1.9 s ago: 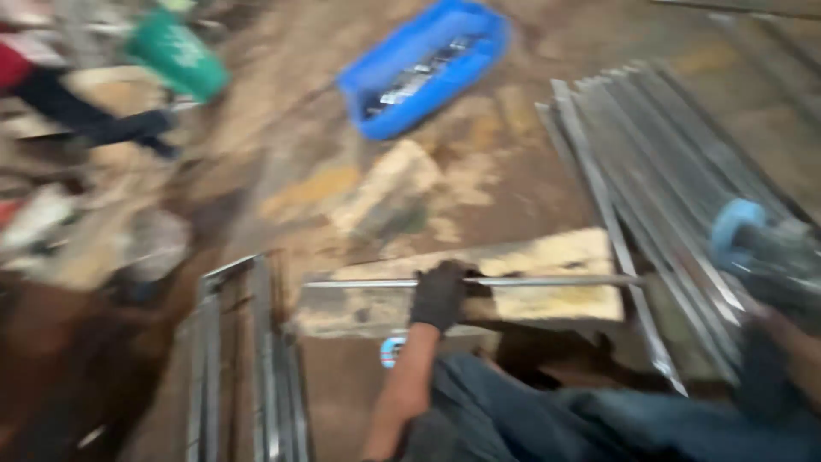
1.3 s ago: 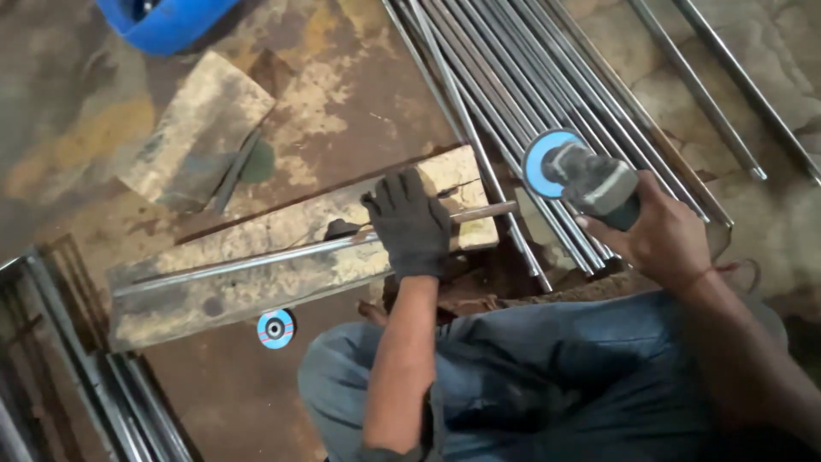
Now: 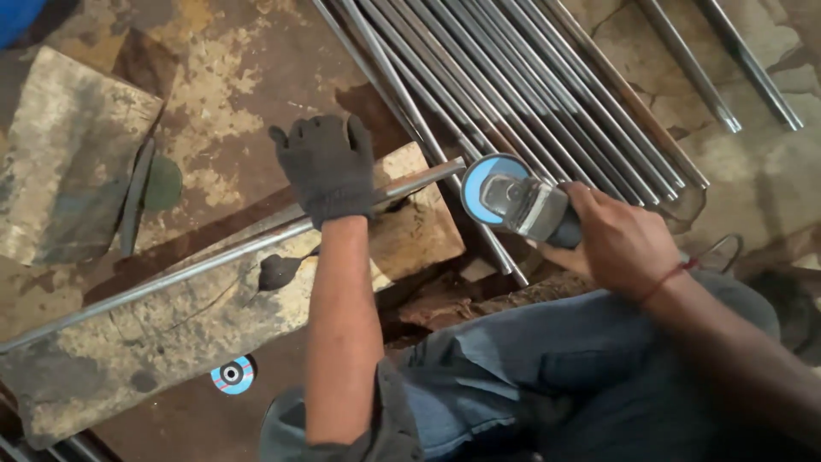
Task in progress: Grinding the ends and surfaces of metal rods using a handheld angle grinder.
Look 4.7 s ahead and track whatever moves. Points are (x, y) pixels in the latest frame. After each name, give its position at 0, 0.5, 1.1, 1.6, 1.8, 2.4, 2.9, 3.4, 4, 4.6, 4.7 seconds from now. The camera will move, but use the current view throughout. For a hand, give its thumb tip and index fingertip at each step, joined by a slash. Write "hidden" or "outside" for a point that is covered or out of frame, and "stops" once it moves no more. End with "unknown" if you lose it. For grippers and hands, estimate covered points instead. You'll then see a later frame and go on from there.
angle grinder with blue disc: (526, 205) (548, 178) (540, 195) (536, 205) (537, 202) (527, 216) (567, 193) (559, 194) (552, 205) (539, 210) (540, 209)
long steel rod: (237, 253) (252, 289) (245, 295) (243, 286) (249, 279) (259, 264) (258, 284) (248, 292) (248, 285) (256, 277) (256, 276)
left hand: (355, 118)/(342, 131) (389, 206)/(345, 171) (412, 223)/(367, 187) (399, 189)/(356, 152) (393, 177)/(353, 141) (373, 147)/(355, 149) (406, 195)/(361, 156) (432, 228)/(388, 188) (427, 203)/(381, 166) (412, 175)/(365, 143) (407, 173)/(364, 144)
right hand: (543, 247)/(573, 196) (552, 223)/(598, 173) (549, 240)/(591, 190) (544, 252)/(588, 205) (546, 247)/(587, 199) (540, 259)/(575, 206) (566, 242)/(614, 194) (564, 239)/(612, 191) (558, 249)/(593, 198) (549, 255)/(580, 196) (549, 254)/(582, 196)

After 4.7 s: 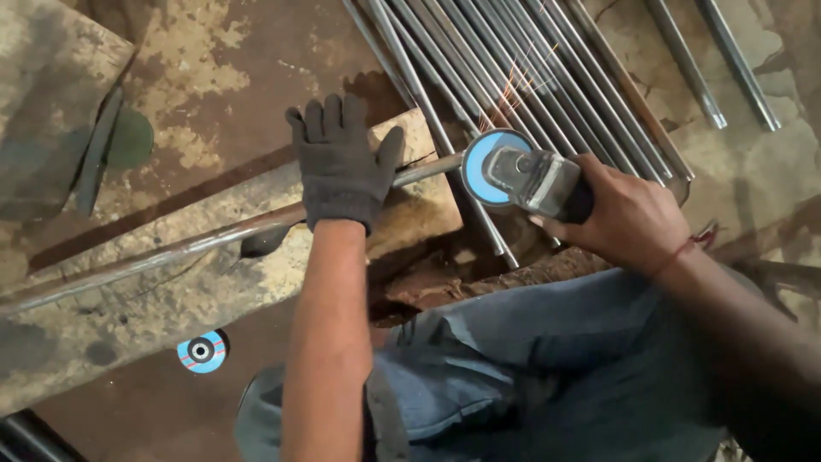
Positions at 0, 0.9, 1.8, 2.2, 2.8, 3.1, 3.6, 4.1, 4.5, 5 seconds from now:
angle grinder with blue disc: (534, 180) (545, 164) (553, 219) (549, 217) (550, 221) (556, 211) (600, 173) (615, 145) (610, 140) (624, 150)
long steel rod: (224, 234) (223, 219) (211, 223) (208, 228) (208, 227) (214, 234) (255, 257) (296, 223) outside (149, 278)
left hand: (398, 133)/(353, 97) (372, 98)/(353, 103) (384, 128)/(340, 87) (386, 131)/(340, 91) (386, 130)/(340, 86) (387, 137)/(334, 93) (401, 212)/(365, 160) (343, 204)/(340, 209) unknown
right hand: (540, 226)/(577, 168) (546, 213)/(583, 154) (547, 177)/(529, 215) (546, 172)/(524, 207) (541, 176)/(522, 210) (562, 172)/(530, 196) (616, 150)/(576, 159) (639, 130)/(602, 139) (630, 102)/(574, 128) (660, 133)/(613, 138)

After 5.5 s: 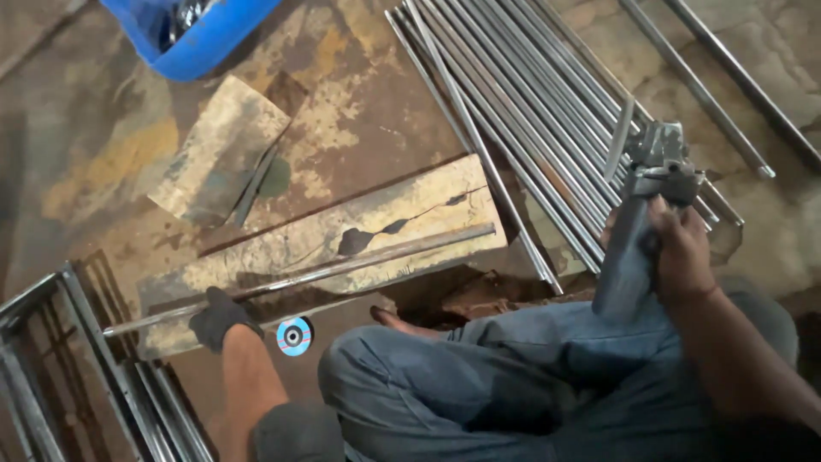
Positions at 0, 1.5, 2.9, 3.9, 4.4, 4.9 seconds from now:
angle grinder with blue disc: (645, 212) (567, 200) (538, 232) (555, 220) (547, 229) (545, 241)
long steel rod: (305, 277) (307, 239) (308, 236) (306, 257) stops
left hand: (212, 287)/(211, 317) (424, 207)/(399, 215) (421, 170)/(405, 168) (432, 220)/(393, 189) (435, 221)/(393, 191) (431, 204)/(392, 177)
right hand: (661, 200)/(638, 200) (570, 244)/(614, 208) (546, 271)/(577, 224) (558, 260)/(599, 223) (550, 268)/(597, 234) (551, 278)/(588, 245)

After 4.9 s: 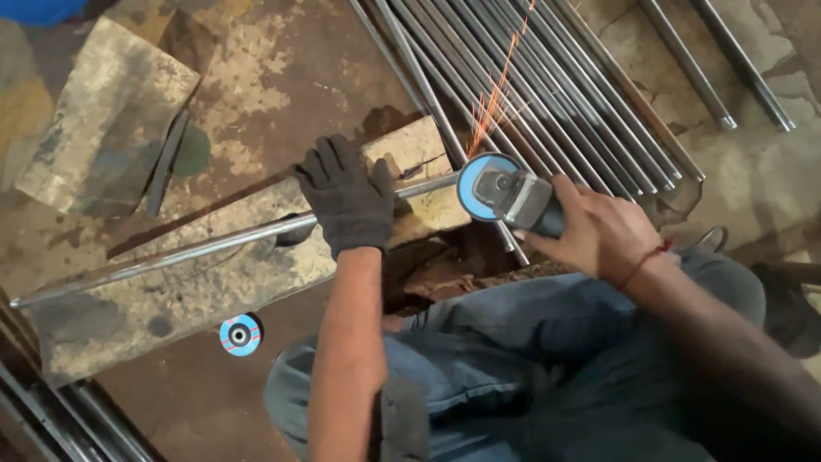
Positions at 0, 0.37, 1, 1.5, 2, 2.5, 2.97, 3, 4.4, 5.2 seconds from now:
angle grinder with blue disc: (516, 196) (512, 200) (509, 194) (504, 203) (535, 181) (526, 191) (512, 205) (512, 204) (502, 204) (560, 175)
long steel rod: (244, 237) (245, 231) (244, 228) (244, 222) (244, 240) (253, 252) (248, 250) (247, 249) (256, 222) (260, 261)
left hand: (385, 163)/(336, 134) (383, 151)/(340, 125) (379, 139)/(346, 122) (363, 118)/(352, 148) (374, 157)/(345, 138) (393, 191)/(347, 159) (382, 172)/(343, 145) (381, 169)/(344, 144) (361, 117)/(352, 152) (390, 186)/(347, 155)
right hand: (524, 237)/(560, 197) (526, 244)/(556, 191) (521, 236)/(550, 176) (518, 241)/(545, 185) (537, 227)/(580, 186) (531, 234)/(574, 189) (525, 248)/(563, 204) (525, 248)/(561, 203) (517, 247)/(543, 191) (557, 224)/(614, 194)

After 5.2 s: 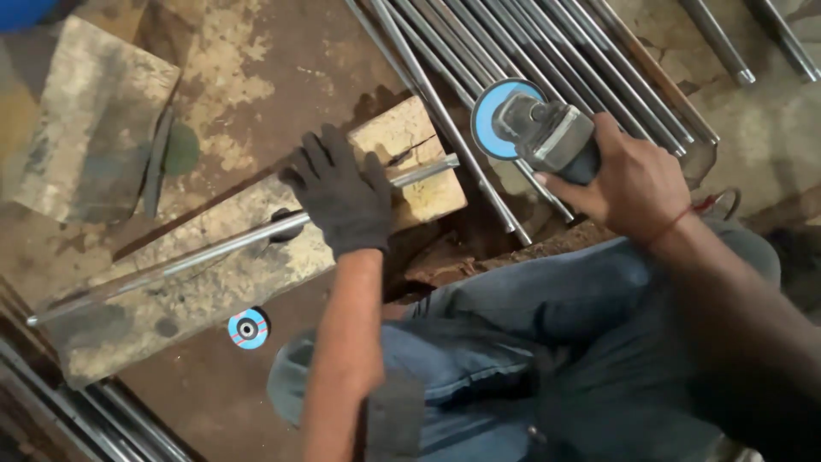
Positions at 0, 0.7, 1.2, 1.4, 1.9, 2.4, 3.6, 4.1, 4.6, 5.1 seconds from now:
angle grinder with blue disc: (544, 132) (513, 160) (514, 166) (515, 172) (508, 194) (532, 141) (511, 175) (510, 189) (532, 144) (513, 172)
long steel rod: (250, 237) (250, 259) (246, 251) (248, 250) (243, 238) (247, 254) (242, 249) (241, 251) (252, 256) (243, 253)
left hand: (374, 156)/(327, 127) (396, 196)/(337, 176) (390, 182)/(331, 158) (388, 171)/(329, 146) (375, 138)/(315, 123) (396, 189)/(337, 167) (393, 169)/(331, 144) (390, 171)/(330, 145) (406, 193)/(345, 166) (401, 181)/(341, 156)
right hand: (542, 183)/(600, 148) (522, 203)/(569, 156) (526, 211)/(569, 162) (526, 214)/(567, 167) (528, 231)/(558, 182) (536, 190)/(583, 138) (528, 219)/(562, 165) (531, 234)/(556, 179) (539, 187)/(584, 140) (529, 219)/(571, 171)

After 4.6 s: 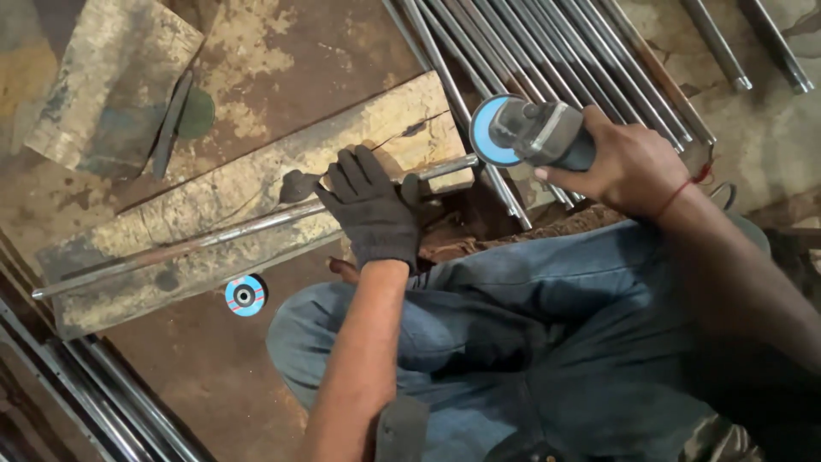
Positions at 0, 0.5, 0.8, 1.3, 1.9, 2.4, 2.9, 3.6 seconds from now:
angle grinder with blue disc: (539, 133) (519, 161) (518, 168) (513, 180) (527, 147) (522, 156) (548, 136) (542, 203)
long steel rod: (259, 225) (251, 220) (249, 219) (251, 214) (258, 226) (253, 214) (251, 203) (249, 195)
left hand: (413, 176)/(357, 145) (410, 164)/(354, 134) (408, 156)/(347, 127) (398, 141)/(340, 113) (416, 176)/(358, 147) (405, 147)/(348, 117) (389, 116)/(350, 109) (386, 111)/(350, 96)
right hand: (544, 174)/(588, 133) (532, 206)/(574, 164) (529, 209)/(565, 160) (532, 222)/(562, 172) (538, 190)/(584, 150) (529, 198)/(572, 155) (552, 186)/(594, 149) (543, 166)/(529, 205)

